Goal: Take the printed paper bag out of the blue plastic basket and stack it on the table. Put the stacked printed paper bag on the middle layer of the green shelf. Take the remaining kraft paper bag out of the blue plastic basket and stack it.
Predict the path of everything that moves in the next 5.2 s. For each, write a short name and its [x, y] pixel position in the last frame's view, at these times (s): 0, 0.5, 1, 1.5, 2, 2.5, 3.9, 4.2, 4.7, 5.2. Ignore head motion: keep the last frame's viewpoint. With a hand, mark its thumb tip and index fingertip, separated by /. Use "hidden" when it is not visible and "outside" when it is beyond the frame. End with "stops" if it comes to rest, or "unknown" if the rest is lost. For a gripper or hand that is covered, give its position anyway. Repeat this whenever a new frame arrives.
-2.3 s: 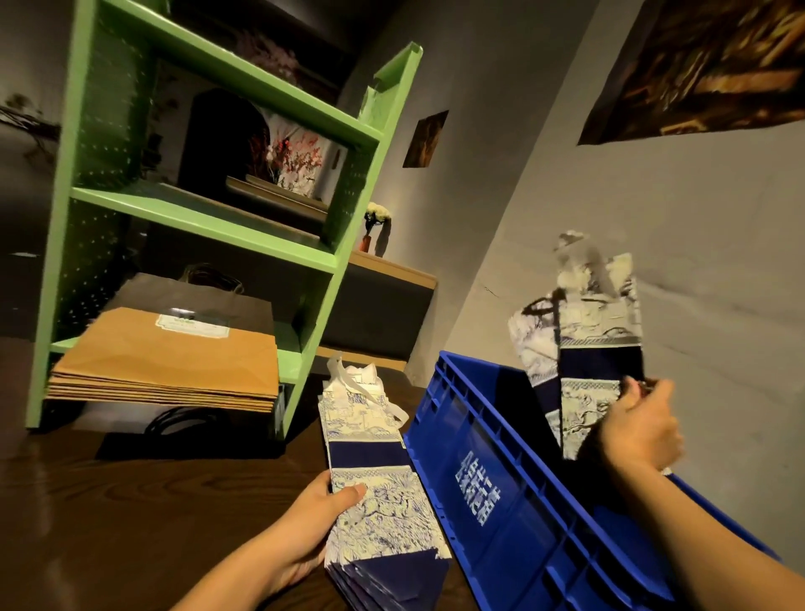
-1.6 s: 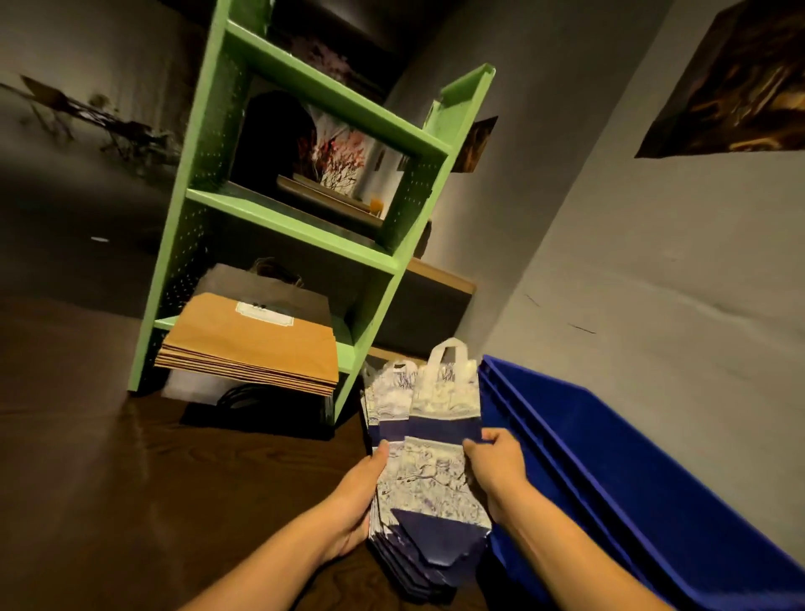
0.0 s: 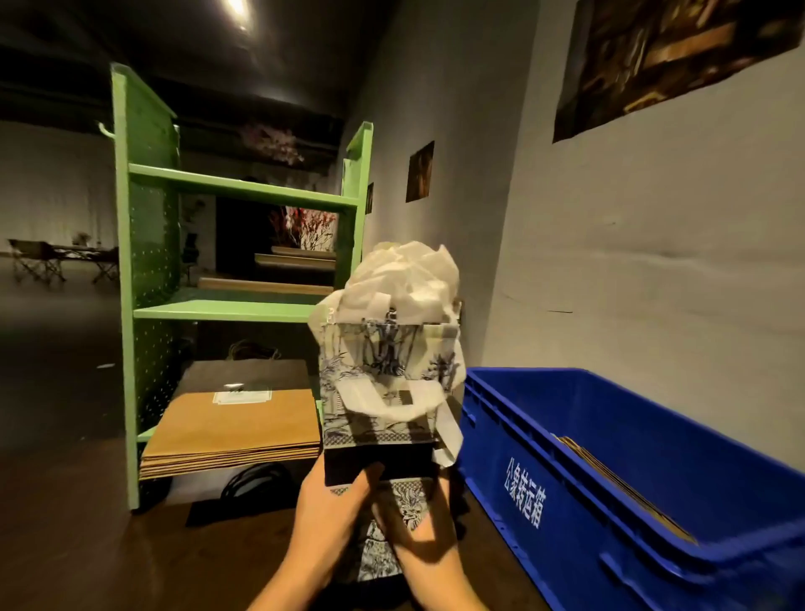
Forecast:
stack of navy and white printed bags: hidden hidden hidden [256, 373] [246, 294] [231, 303] [198, 284] stops

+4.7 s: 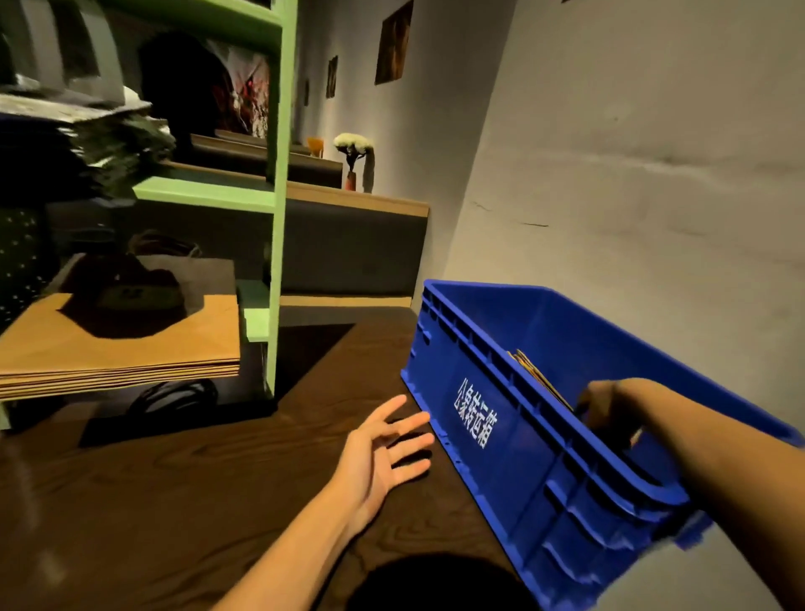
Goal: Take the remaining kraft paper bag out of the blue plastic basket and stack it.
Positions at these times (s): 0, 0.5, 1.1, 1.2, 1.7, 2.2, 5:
stack of small kraft paper bags: hidden [568, 370] [568, 366] [576, 363] [565, 253] [388, 379] [389, 448]
left hand: [398, 428]/[406, 403] [395, 429]/[404, 402] [384, 430]/[394, 402] [381, 426]/[390, 399] [374, 411]/[378, 381] [328, 408]/[347, 396] [363, 447]/[366, 416]
right hand: [590, 437]/[594, 438] [571, 373]/[583, 373] [578, 382]/[594, 384] [576, 361]/[597, 362] [620, 220]/[616, 242] [436, 332]/[436, 352] [582, 415]/[588, 414]

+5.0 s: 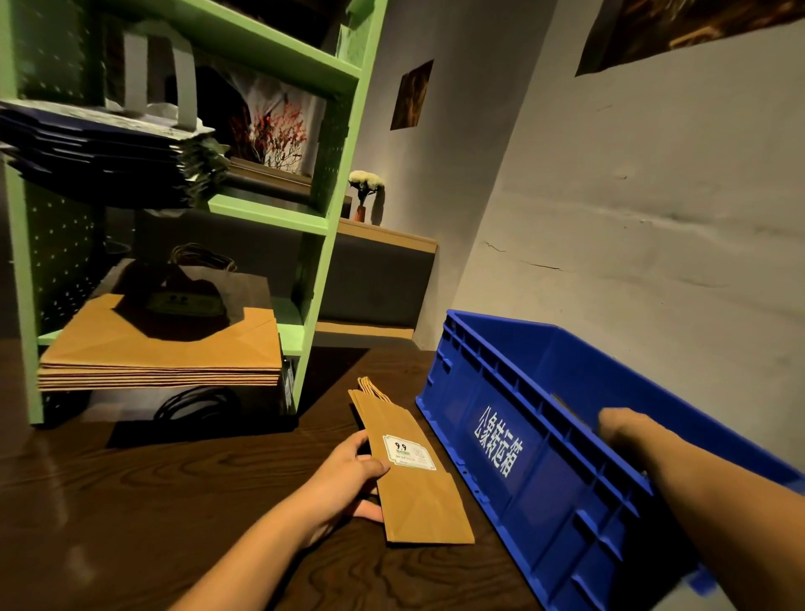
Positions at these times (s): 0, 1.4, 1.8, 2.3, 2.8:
stack of small kraft paper bags: [413, 469] [397, 469] [391, 469] [353, 450] [384, 455]
small kraft paper bags with label: hidden [557, 260] [462, 304] [420, 397] [434, 338]
left hand: [388, 466]/[389, 436] [371, 465]/[367, 437] [360, 472]/[378, 443] [359, 436]/[366, 416] [350, 424]/[357, 408]
right hand: [597, 449]/[603, 449] [597, 298]/[613, 286] [507, 296]/[524, 292] [447, 385]/[462, 373] [465, 370]/[471, 353]

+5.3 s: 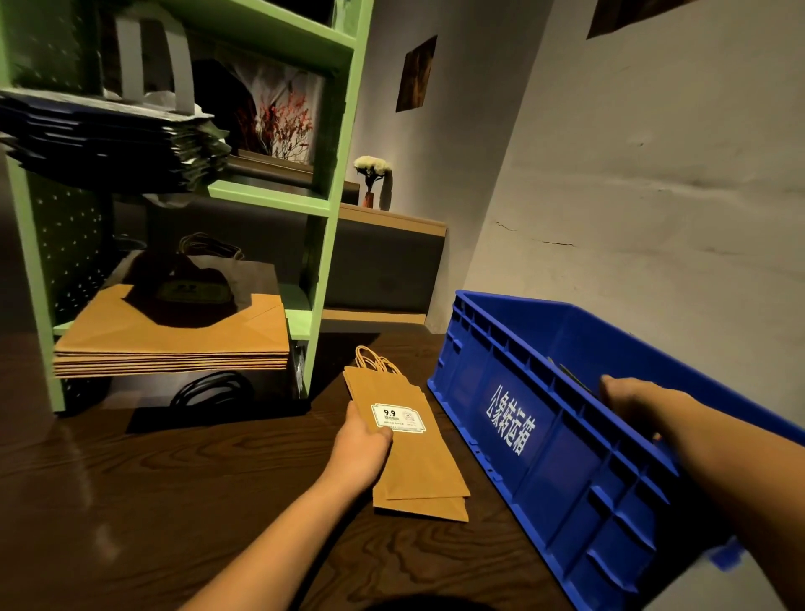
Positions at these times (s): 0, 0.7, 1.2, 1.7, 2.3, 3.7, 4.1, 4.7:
stack of small kraft paper bags: [405, 438] [417, 442] [417, 441] [417, 442] [406, 442] [367, 445] [382, 451] [422, 350]
small kraft paper bags with label: [572, 379] [594, 364] [590, 359] [590, 367] [591, 375] [453, 411] hidden hidden
left hand: [385, 429]/[372, 400] [406, 431]/[371, 386] [405, 430]/[374, 385] [402, 430]/[374, 385] [388, 434]/[329, 384] [357, 417]/[353, 412] [349, 405]/[354, 414] [384, 375]/[374, 343]
right hand: [603, 408]/[609, 411] [629, 359]/[632, 351] [603, 385]/[617, 388] [600, 434]/[601, 434] [615, 377]/[616, 388] [487, 383]/[487, 389] [398, 433]/[416, 451] [427, 377]/[442, 358]

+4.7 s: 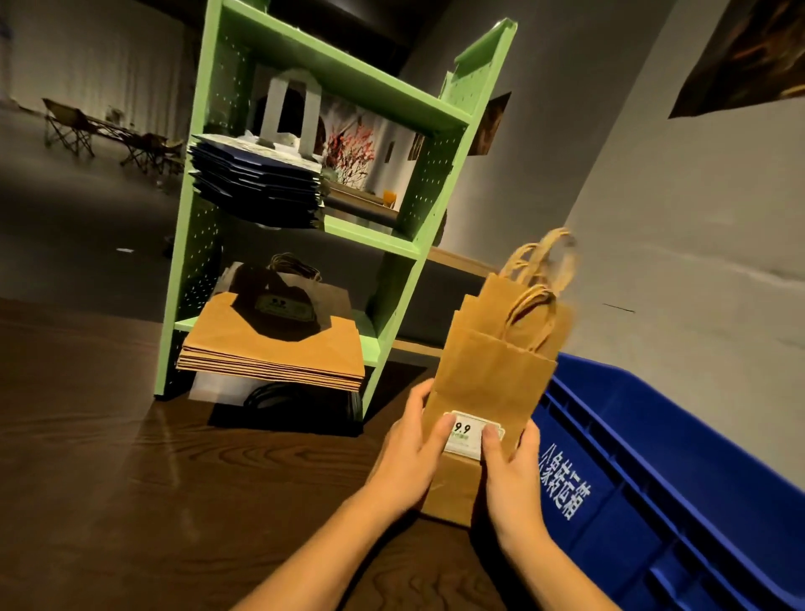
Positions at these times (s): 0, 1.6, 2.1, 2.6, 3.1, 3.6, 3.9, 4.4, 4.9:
stack of small kraft paper bags: [488, 397] [446, 471] [446, 472] [455, 473] [475, 486] [472, 484] [476, 472] [459, 447] [449, 469]
small kraft paper bags with label: hidden hidden hidden hidden [643, 471] [651, 442] [676, 367] [620, 319] [547, 392]
left hand: [451, 415]/[443, 382] [428, 460]/[427, 444] [432, 457]/[427, 441] [437, 465]/[437, 439] [447, 477]/[456, 457] [444, 477]/[452, 454] [452, 463]/[460, 442] [437, 445]/[442, 419] [458, 455]/[451, 429]

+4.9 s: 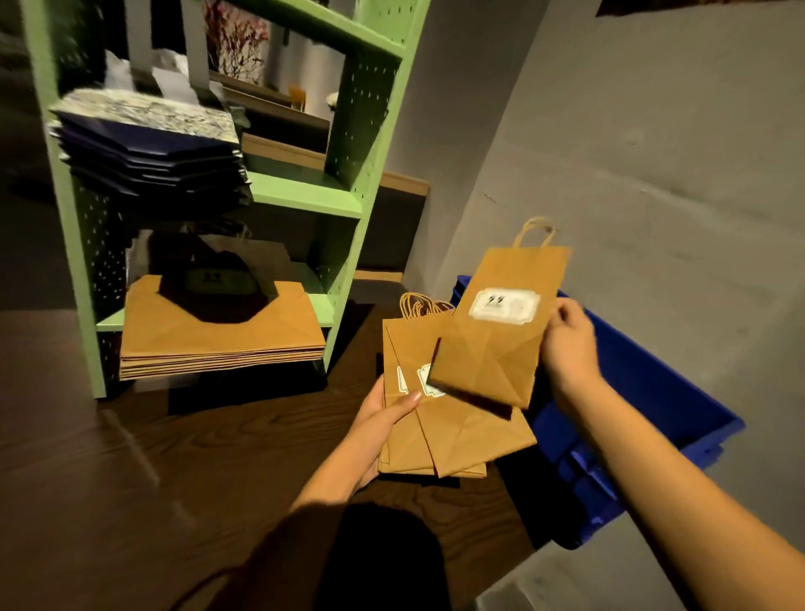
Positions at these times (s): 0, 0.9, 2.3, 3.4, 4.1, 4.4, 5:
stack of small kraft paper bags: [415, 409] [421, 365] [461, 410] [460, 409] [459, 405] [463, 390] [491, 406]
small kraft paper bag with label: hidden hidden hidden [578, 377] [584, 316] [540, 316] [495, 351]
left hand: [422, 398]/[412, 373] [399, 381]/[402, 358] [462, 421]/[448, 394] [462, 419]/[449, 394] [459, 413]/[445, 390] [461, 383]/[452, 368] [461, 354]/[472, 353]
right hand: [544, 308]/[531, 313] [443, 376]/[461, 352] [554, 396]/[573, 404] [579, 359]/[587, 369] [611, 302]/[604, 291] [568, 298]/[571, 271] [524, 330]/[521, 305]

